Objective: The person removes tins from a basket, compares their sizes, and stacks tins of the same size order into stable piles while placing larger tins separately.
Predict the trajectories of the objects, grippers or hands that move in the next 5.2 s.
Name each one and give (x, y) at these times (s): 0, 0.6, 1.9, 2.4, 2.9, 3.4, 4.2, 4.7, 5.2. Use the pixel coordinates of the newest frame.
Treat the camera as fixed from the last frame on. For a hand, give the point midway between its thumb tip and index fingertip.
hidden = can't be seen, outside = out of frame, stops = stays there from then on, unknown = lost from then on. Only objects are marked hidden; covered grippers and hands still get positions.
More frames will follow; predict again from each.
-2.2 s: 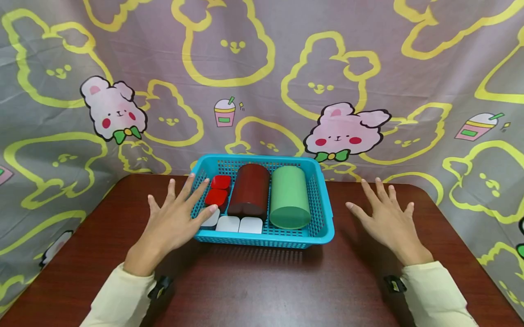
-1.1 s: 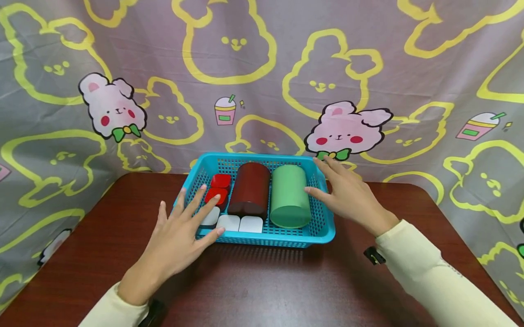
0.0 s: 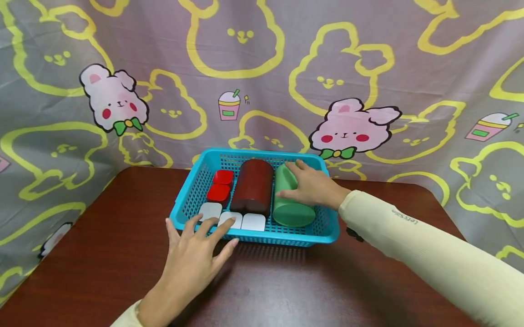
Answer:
large green cylindrical tin: (293, 195) (291, 195) (294, 193) (294, 193) (295, 194) (298, 185) (308, 162) (330, 157) (348, 160)
right hand: (282, 178) (277, 179) (277, 179) (277, 179) (276, 180) (282, 170) (299, 153) (321, 148) (341, 153)

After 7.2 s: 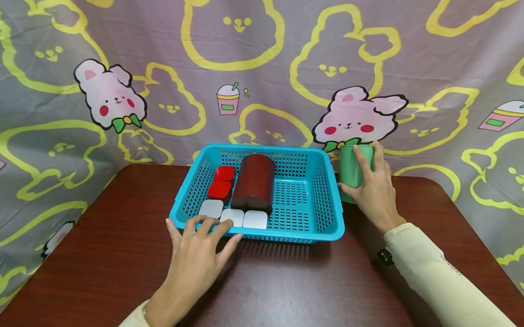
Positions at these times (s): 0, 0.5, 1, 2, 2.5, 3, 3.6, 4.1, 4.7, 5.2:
right hand: (348, 165) (349, 164) (353, 163) (353, 163) (357, 166) (357, 166) (358, 165) (359, 165) (353, 152) (320, 142)

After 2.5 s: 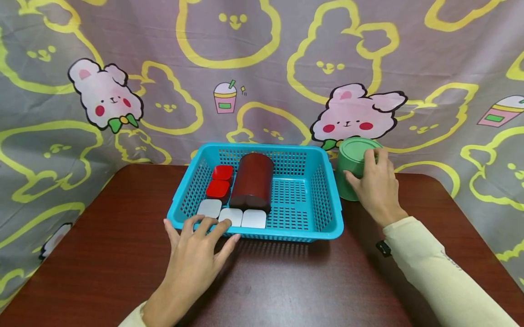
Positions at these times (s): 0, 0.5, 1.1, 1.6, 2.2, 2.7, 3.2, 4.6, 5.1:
right hand: (356, 163) (356, 164) (356, 163) (358, 163) (352, 150) (318, 140) (284, 139) (239, 165) (237, 165)

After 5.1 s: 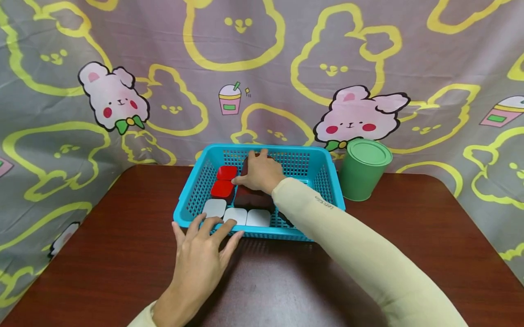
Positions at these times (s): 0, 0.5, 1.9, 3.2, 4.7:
large dark red cylindrical tin: (255, 183) (255, 183) (257, 179) (267, 158) (343, 154)
right hand: (242, 166) (241, 165) (242, 155) (246, 142) (328, 133)

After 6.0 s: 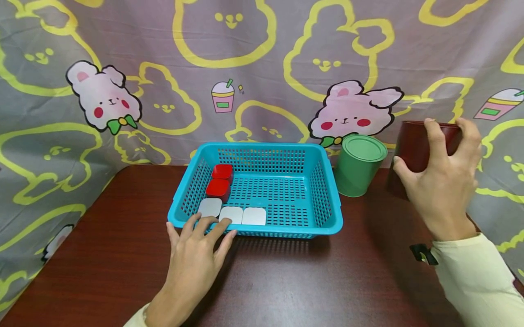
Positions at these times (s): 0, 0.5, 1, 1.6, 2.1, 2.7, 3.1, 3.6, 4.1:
large dark red cylindrical tin: (420, 158) (415, 157) (409, 162) (399, 165) (397, 166) (398, 167) (401, 167) stops
right hand: (414, 138) (410, 138) (403, 146) (396, 151) (394, 153) (396, 157) (399, 162) stops

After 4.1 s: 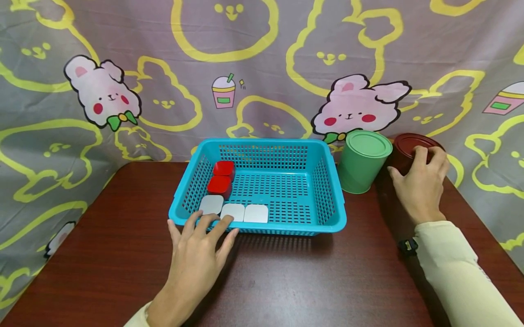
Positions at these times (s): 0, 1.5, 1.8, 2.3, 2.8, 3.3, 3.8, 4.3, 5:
right hand: (405, 158) (401, 141) (388, 134) (343, 130) (297, 135) (261, 147) (249, 175) (244, 201) (251, 211)

